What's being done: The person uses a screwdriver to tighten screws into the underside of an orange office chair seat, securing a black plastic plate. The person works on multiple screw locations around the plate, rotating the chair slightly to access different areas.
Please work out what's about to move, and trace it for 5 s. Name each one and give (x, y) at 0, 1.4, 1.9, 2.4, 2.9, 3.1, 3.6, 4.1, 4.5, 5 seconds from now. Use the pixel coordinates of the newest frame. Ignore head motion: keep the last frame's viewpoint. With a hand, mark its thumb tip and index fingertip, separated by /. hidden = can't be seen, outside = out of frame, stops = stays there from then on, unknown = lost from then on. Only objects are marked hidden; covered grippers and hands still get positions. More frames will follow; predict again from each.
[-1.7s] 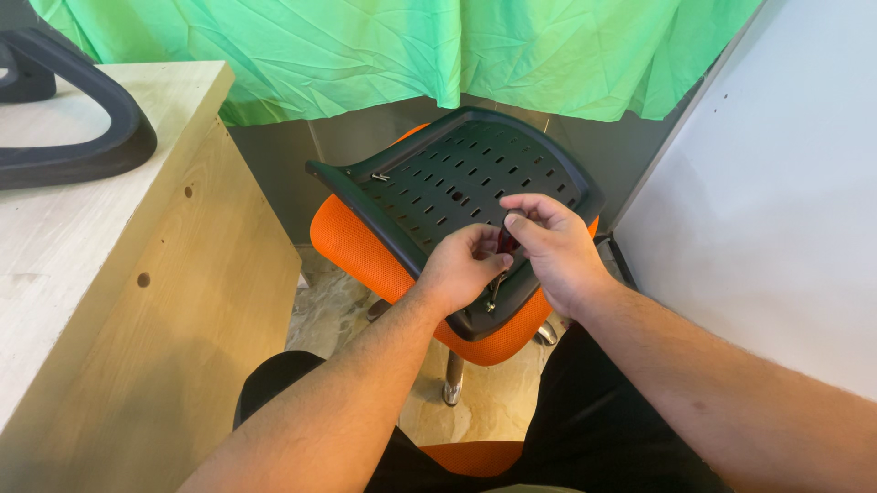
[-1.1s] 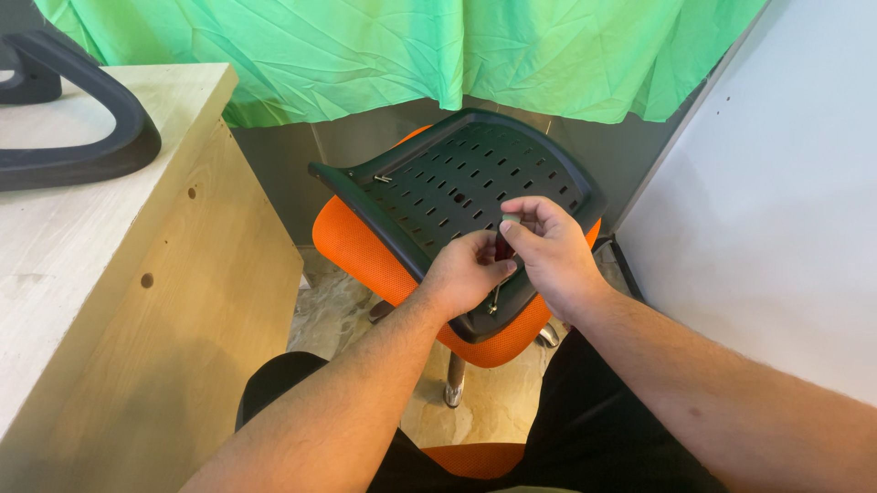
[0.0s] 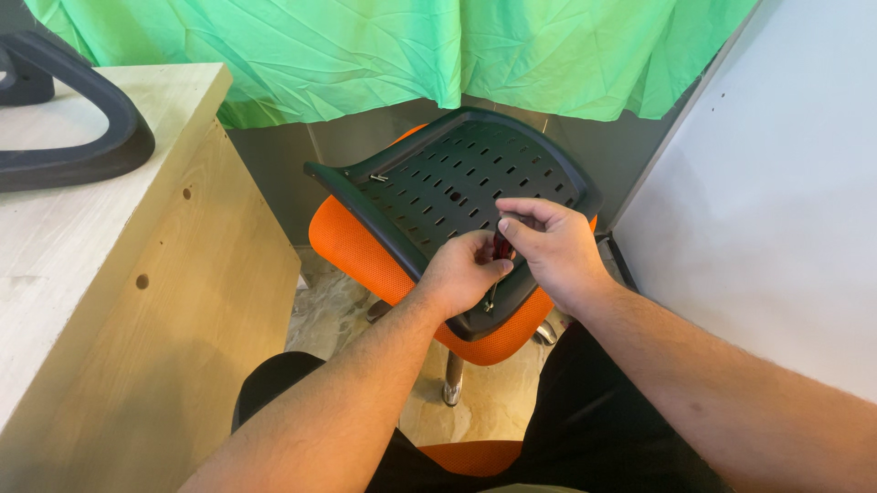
red and black screwdriver: (502, 248) (504, 245) (505, 244) (503, 242) (506, 241) (506, 243) (503, 246) (489, 246) (472, 243) (459, 244)
left hand: (510, 268)/(504, 258) (509, 264)/(504, 245) (508, 269)/(496, 251) (508, 260)/(500, 244) (508, 258)/(504, 242) (512, 265)/(499, 244) (510, 263)/(504, 243) (483, 257)/(479, 237) (477, 257)/(468, 235) (474, 260)/(464, 241)
right hand: (504, 223)/(498, 206) (513, 217)/(502, 205) (508, 214)/(502, 205) (512, 213)/(499, 202) (514, 211)/(503, 196) (511, 214)/(501, 197) (508, 229)/(502, 209) (517, 265)/(510, 252) (501, 302)/(496, 279) (506, 295)/(502, 287)

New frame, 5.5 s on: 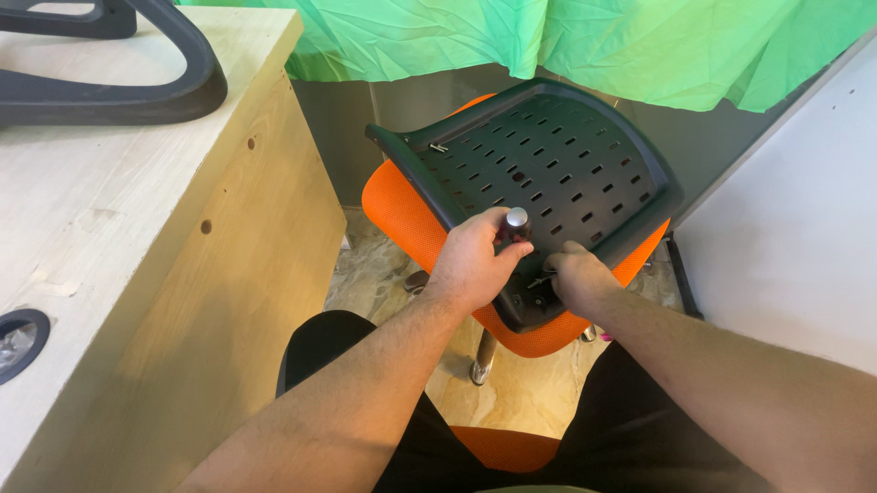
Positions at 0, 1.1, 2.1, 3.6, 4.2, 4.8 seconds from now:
red and black screwdriver: (511, 229) (508, 223) (596, 237) (456, 255) (507, 248) (594, 247)
black perforated plastic plate: (518, 179) (520, 183) (545, 181) (528, 189) (538, 189) (552, 189)
orange office chair seat: (411, 233) (414, 247) (461, 277) (473, 324) (518, 334) (578, 349)
left hand: (529, 249)/(517, 231) (533, 239)/(509, 227) (571, 279)/(576, 242) (441, 277)/(440, 244) (489, 296)/(472, 271) (560, 323)/(556, 291)
right hand: (561, 283)/(548, 271) (546, 254)/(535, 235) (605, 256)/(606, 236) (455, 261)/(443, 235) (502, 263)/(492, 234) (582, 255)/(578, 229)

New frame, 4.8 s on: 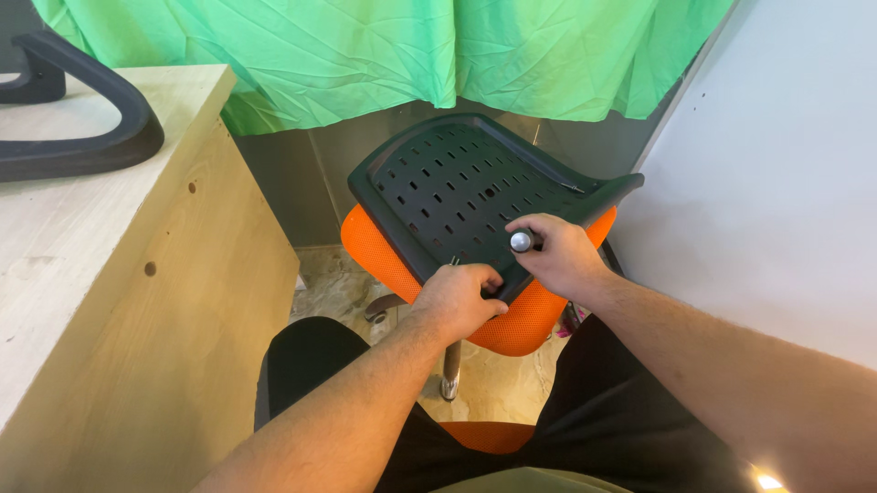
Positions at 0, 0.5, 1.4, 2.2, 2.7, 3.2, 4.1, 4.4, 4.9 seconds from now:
red and black screwdriver: (525, 241) (539, 230) (538, 233) (535, 236) (539, 232) (539, 225) (537, 221) (549, 215) (548, 217)
orange office chair seat: (510, 322) (403, 266) stops
left hand: (503, 311)/(498, 284) (506, 268)/(501, 239) (476, 252)/(474, 258) (497, 285)/(492, 283) (493, 288)/(481, 278) (490, 284)/(484, 274) (497, 280)/(494, 279) (501, 271)/(496, 271) (488, 274)/(482, 273)
right hand: (515, 249)/(509, 227) (518, 249)/(515, 242) (517, 255)/(513, 250) (512, 256)/(512, 250) (516, 248)/(516, 247) (517, 234)/(517, 232) (513, 233)/(510, 231) (529, 225)/(537, 222) (528, 229)/(529, 231)

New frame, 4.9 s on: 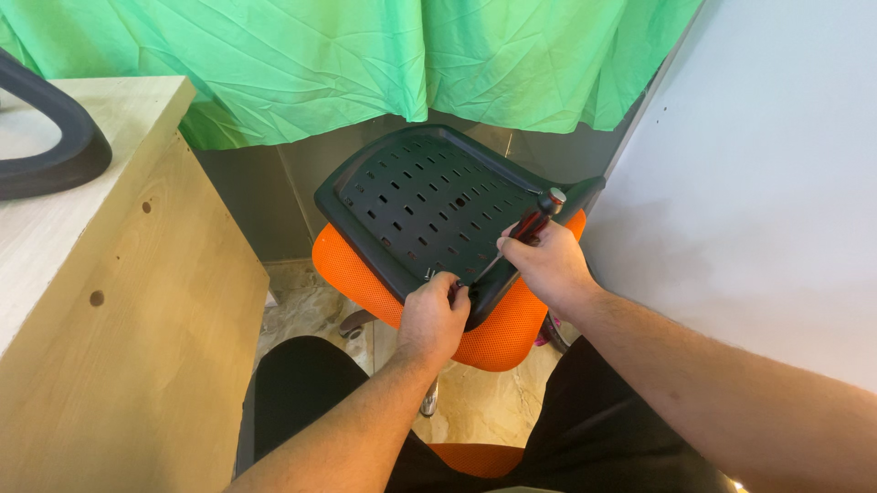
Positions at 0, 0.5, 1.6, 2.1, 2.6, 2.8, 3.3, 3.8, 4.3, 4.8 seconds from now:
red and black screwdriver: (523, 230) (521, 230) (522, 208) (502, 210) (501, 209) (499, 210) (485, 206) (481, 215) stops
right hand: (503, 243)/(505, 244) (499, 244)/(510, 226) (507, 220)/(537, 173) (484, 233)/(511, 164) (484, 226)/(515, 161) (483, 229)/(515, 165) (475, 212)/(488, 163) (479, 215)/(473, 162) (485, 196)/(468, 153) (477, 208)/(470, 155)

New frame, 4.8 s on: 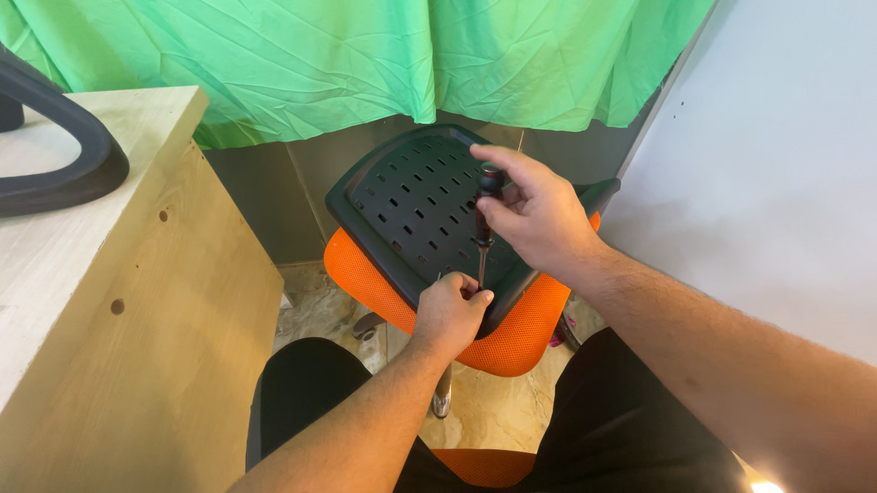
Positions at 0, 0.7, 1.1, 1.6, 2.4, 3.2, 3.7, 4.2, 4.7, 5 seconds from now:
left hand: (486, 296)/(475, 293) (486, 295)/(484, 289) (488, 292)/(480, 285) (485, 293)/(483, 287) (495, 240)/(487, 230) (500, 239)/(488, 227) (503, 232)/(486, 219) (494, 228)/(501, 220) (495, 232)/(496, 224) (495, 226)/(499, 215)
right hand: (485, 208)/(478, 156) (488, 201)/(475, 148) (486, 205)/(478, 152) (486, 203)/(471, 163) (501, 195)/(482, 173) (487, 195)/(485, 182) (491, 192)/(479, 185) (504, 188)/(481, 183) (508, 189)/(483, 183) (501, 192)/(481, 183)

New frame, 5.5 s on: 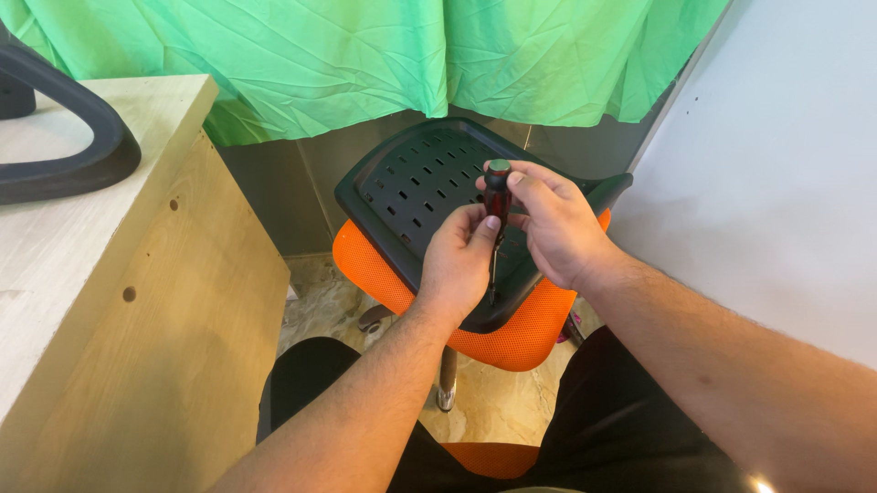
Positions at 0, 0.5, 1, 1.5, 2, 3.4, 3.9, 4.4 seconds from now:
left hand: (495, 217)/(500, 212) (495, 221)/(493, 212) (493, 302)/(483, 300) (493, 293)/(485, 289) (492, 292)/(492, 286) (522, 251)/(499, 227) (510, 220)/(500, 212) (501, 214)/(502, 208)
right hand: (518, 179)/(494, 172) (497, 182)/(491, 164) (512, 193)/(483, 149) (508, 192)/(486, 151) (500, 203)/(490, 168) (490, 204)/(483, 166) (521, 171)/(495, 171) (511, 180)/(489, 171)

